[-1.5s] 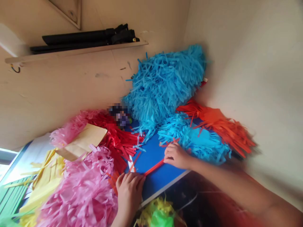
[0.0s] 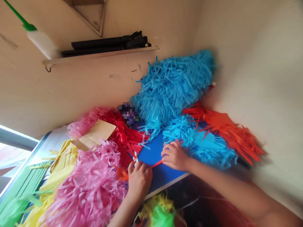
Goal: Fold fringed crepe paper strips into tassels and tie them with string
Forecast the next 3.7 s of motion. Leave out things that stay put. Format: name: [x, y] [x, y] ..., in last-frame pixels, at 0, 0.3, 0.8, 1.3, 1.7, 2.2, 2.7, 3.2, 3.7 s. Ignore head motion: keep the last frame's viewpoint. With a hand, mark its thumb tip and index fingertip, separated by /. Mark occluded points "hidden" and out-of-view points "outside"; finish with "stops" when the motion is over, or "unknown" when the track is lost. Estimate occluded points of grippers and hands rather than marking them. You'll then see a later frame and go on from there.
orange fringed paper strip: [156, 165] [157, 165] [158, 167] [159, 167] [162, 165] [158, 167] [155, 180] [158, 188] [152, 182]
left hand: [150, 167]/[152, 169] [151, 166]/[153, 169] [148, 171]/[149, 173] [147, 169]/[148, 172] [153, 171]/[159, 168] [156, 169]/[158, 170] [151, 181]/[157, 181] [157, 184]/[159, 189] [152, 181]/[153, 176]
right hand: [163, 161]/[164, 161] [162, 162]/[163, 163] [168, 161]/[170, 162] [170, 160]/[172, 161] [169, 160]/[171, 161] [160, 163]/[163, 166] [159, 178]/[161, 184] [161, 183]/[163, 188] [159, 179]/[151, 173]

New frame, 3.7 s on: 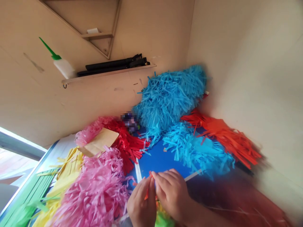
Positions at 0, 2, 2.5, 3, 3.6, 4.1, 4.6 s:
orange fringed paper strip: [151, 183] [153, 184] [152, 194] [152, 203] [162, 210] stops
right hand: [158, 180]/[151, 174] [148, 169]/[148, 172] [160, 137]/[161, 136] [167, 137]/[164, 137] [164, 190]/[161, 181] [164, 192]/[162, 186] [164, 195]/[163, 196]

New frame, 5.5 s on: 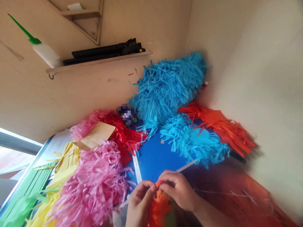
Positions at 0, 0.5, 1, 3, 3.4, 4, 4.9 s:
orange fringed paper strip: [159, 205] [161, 204] [158, 201] [173, 214] [162, 210] [158, 212] [160, 213]
white string: [213, 192] [213, 192] [188, 191] [207, 220] [170, 186] [162, 188] [163, 193]
left hand: [156, 185]/[155, 189] [159, 189]/[160, 193] [155, 188]/[153, 187] [174, 196]/[173, 199] [159, 187]/[159, 187] [152, 186]/[152, 188] [155, 187]/[156, 189]
right hand: [160, 184]/[158, 189] [167, 183]/[162, 186] [193, 193]/[193, 196] [222, 173]/[212, 175] [171, 186]/[170, 198] [168, 187]/[170, 198] [168, 194]/[166, 199]

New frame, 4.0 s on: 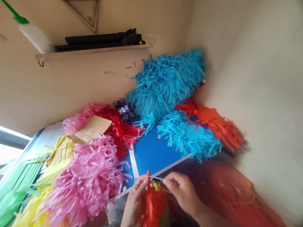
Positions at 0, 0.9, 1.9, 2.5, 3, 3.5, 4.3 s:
orange fringed paper strip: [154, 202] [156, 203] [158, 195] hidden hidden hidden hidden
white string: [159, 178] [159, 183] hidden hidden [194, 157] [167, 169] [151, 177]
blue paper tassel: [146, 123] [146, 123] [146, 123] [149, 121] [150, 107] [160, 200] [156, 201]
left hand: [149, 178]/[148, 180] [152, 178]/[152, 181] [172, 200]/[169, 201] [164, 117]/[162, 115] [148, 100]/[150, 95] [156, 182]/[156, 188] [150, 184]/[151, 189]
right hand: [164, 178]/[166, 189] [164, 185]/[162, 190] unknown

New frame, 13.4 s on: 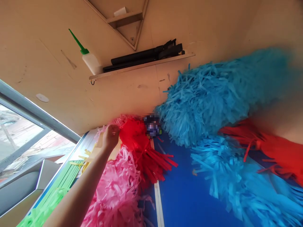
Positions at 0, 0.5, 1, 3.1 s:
red fringed paper strip: [133, 132] [120, 133] [164, 219] outside
left hand: [120, 128]/[117, 128] [100, 125]/[93, 124] [156, 203]/[151, 197] outside/[148, 201]

